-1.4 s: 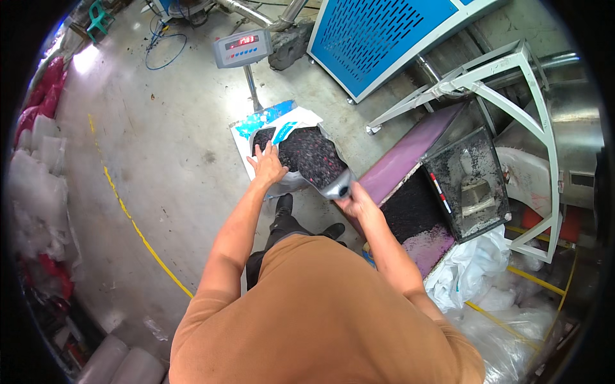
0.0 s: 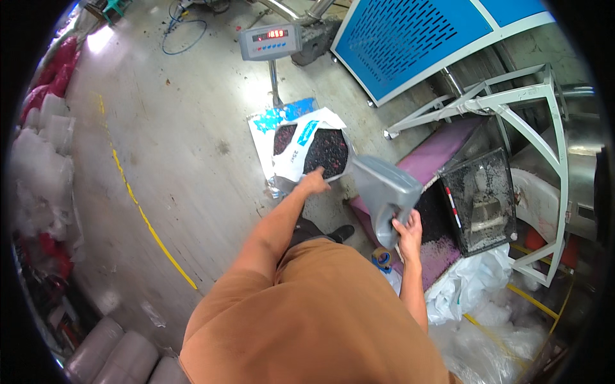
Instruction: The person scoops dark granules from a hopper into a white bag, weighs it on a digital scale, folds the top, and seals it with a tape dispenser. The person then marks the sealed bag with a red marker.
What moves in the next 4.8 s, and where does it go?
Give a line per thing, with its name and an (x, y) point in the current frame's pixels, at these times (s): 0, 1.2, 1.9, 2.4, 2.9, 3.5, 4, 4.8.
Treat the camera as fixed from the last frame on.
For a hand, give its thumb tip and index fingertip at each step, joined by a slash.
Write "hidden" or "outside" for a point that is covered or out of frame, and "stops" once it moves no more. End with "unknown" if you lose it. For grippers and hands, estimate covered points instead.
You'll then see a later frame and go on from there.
gray plastic scoop: (384, 194) (403, 247) (387, 246) (410, 238) (359, 193) (346, 167) (354, 160) (352, 164)
left hand: (329, 189)/(320, 168) (383, 228)/(392, 188) (385, 230)/(394, 190) (387, 224)/(394, 194) (304, 180)/(298, 160) (307, 177)/(292, 155) (307, 174)/(294, 153) (305, 166)/(299, 152)
right hand: (393, 223)/(404, 207) (399, 250)/(407, 251) (409, 256)/(405, 255) (412, 256)/(407, 250) (379, 208)/(371, 205) (366, 168)/(363, 171) (372, 162)/(370, 167) (362, 184)/(378, 169)

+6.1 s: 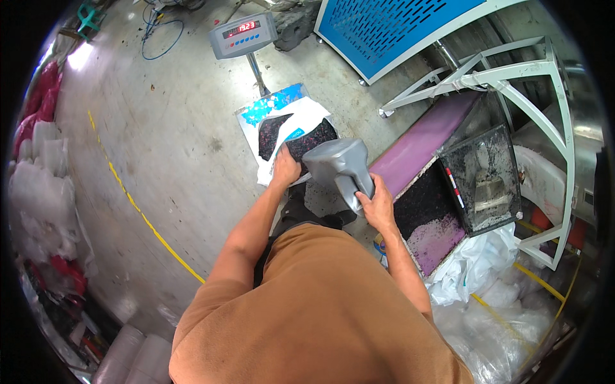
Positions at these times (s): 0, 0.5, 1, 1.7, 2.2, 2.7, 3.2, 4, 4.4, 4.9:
gray plastic scoop: (340, 168) (374, 176) (430, 244) (382, 205) (401, 225) (408, 223) (350, 180) (330, 165) (339, 160) (342, 160)
left hand: (295, 161)/(284, 144) (314, 166)/(306, 150) (384, 210)/(384, 186) (383, 216)/(389, 173) (385, 216)/(389, 175) (374, 192)/(378, 160) (278, 149)/(261, 130) (281, 145)/(266, 129) (283, 145)/(266, 131) (263, 156)/(242, 147)
right hand: (360, 193)/(370, 175) (388, 204)/(396, 192) (427, 255)/(426, 253) (386, 212)/(384, 214) (416, 236)/(411, 232) (416, 243)/(411, 237) (379, 193)/(372, 193) (354, 171)/(347, 170) (362, 168)/(357, 168) (364, 169)/(359, 168)

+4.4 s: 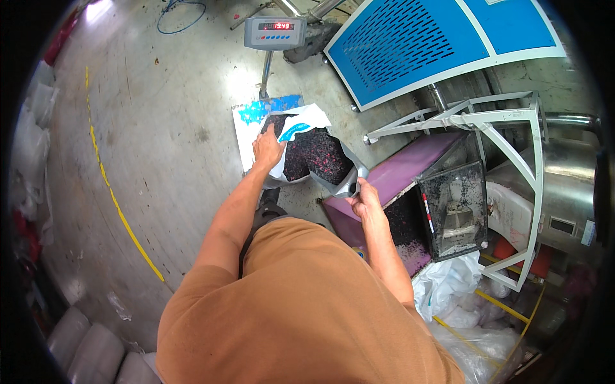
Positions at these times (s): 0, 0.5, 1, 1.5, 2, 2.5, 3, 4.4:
gray plastic scoop: (336, 165) (338, 165) (337, 164) (339, 165) (336, 164) (336, 162) (341, 156) (390, 245)
left hand: (284, 142)/(271, 125) (263, 148)/(243, 135) (238, 179)/(219, 172) (233, 190)/(217, 185) (231, 192)/(215, 187) (231, 193)/(214, 187) (231, 193)/(214, 188) (249, 194)/(236, 182)
right hand: (356, 176)/(350, 175) (358, 177)/(352, 176) (359, 174)/(353, 173) (356, 173)/(352, 174) (351, 170)/(350, 171) (349, 169)/(348, 170) (345, 168)/(370, 161) (394, 260)/(391, 257)

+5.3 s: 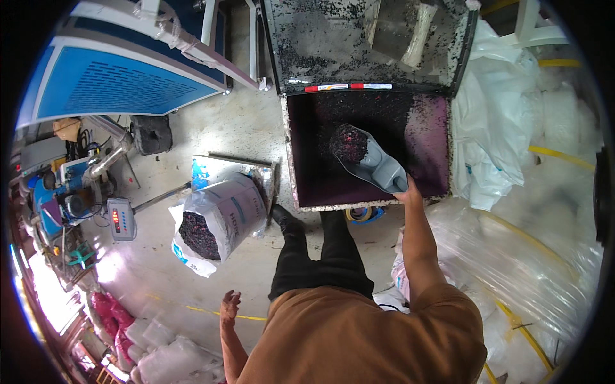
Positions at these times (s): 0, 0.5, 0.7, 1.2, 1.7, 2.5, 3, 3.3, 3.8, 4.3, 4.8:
gray plastic scoop: (368, 159) (336, 173) (279, 195) (207, 240) (204, 242) (221, 209) (364, 159) (387, 145) hidden hidden hidden
left hand: (239, 294)/(233, 291) (237, 277)/(235, 275) (238, 279)/(239, 278) (244, 283)/(248, 281) (246, 284)/(250, 281) (241, 284)/(246, 282) (243, 286)/(246, 283) (243, 289)/(246, 286) (236, 298)/(241, 292) (213, 265)/(227, 254) (212, 257)/(219, 249)
right hand: (393, 177)/(395, 170) (378, 192)/(368, 188) (325, 202)/(315, 201) (211, 238)/(216, 228) (208, 238)/(212, 236) (250, 209)/(245, 207) (383, 175)/(391, 161) (391, 161)/(418, 138) (318, 156)/(326, 140) (254, 195)/(260, 178) (183, 199)/(186, 179)

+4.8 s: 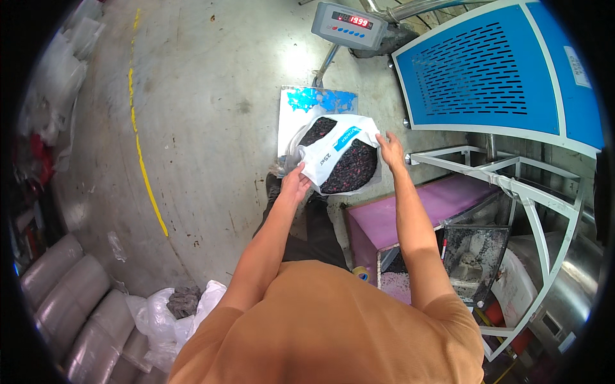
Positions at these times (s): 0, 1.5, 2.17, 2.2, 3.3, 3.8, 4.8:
white plastic bag with blue label: (338, 154) (328, 168) (325, 154) stops
left hand: (302, 162)/(305, 164) (271, 164)/(272, 166) (265, 142)/(258, 141) (272, 151)/(267, 147) (297, 179)/(293, 171) (292, 176)/(289, 175) (280, 157)/(285, 161)
right hand: (377, 136)/(388, 134) (383, 157)/(377, 157) (385, 147)/(387, 147) (384, 150)/(386, 148) (368, 173)/(371, 172) (363, 170)/(366, 170) (356, 170)/(358, 177)

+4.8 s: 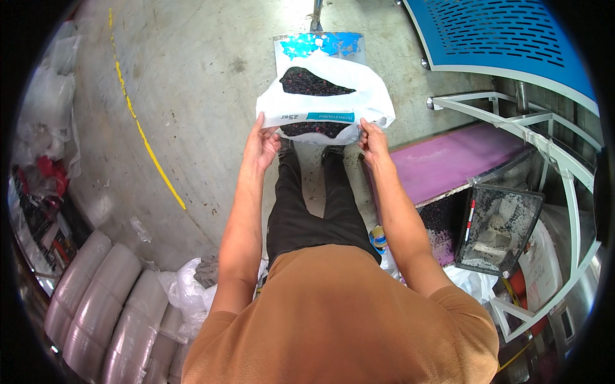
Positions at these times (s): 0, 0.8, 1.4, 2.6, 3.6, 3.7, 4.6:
left hand: (266, 117)/(274, 120) (267, 113)/(262, 117) (271, 103)/(250, 86) (280, 107)/(280, 97) (300, 138)/(298, 136) (299, 136)/(297, 134) (299, 129)/(296, 125)
right hand: (363, 119)/(367, 128) (388, 97)/(391, 99) (385, 100)/(388, 104) (381, 100)/(384, 104) (378, 129)/(380, 123) (378, 127)/(381, 122) (362, 134)/(363, 119)

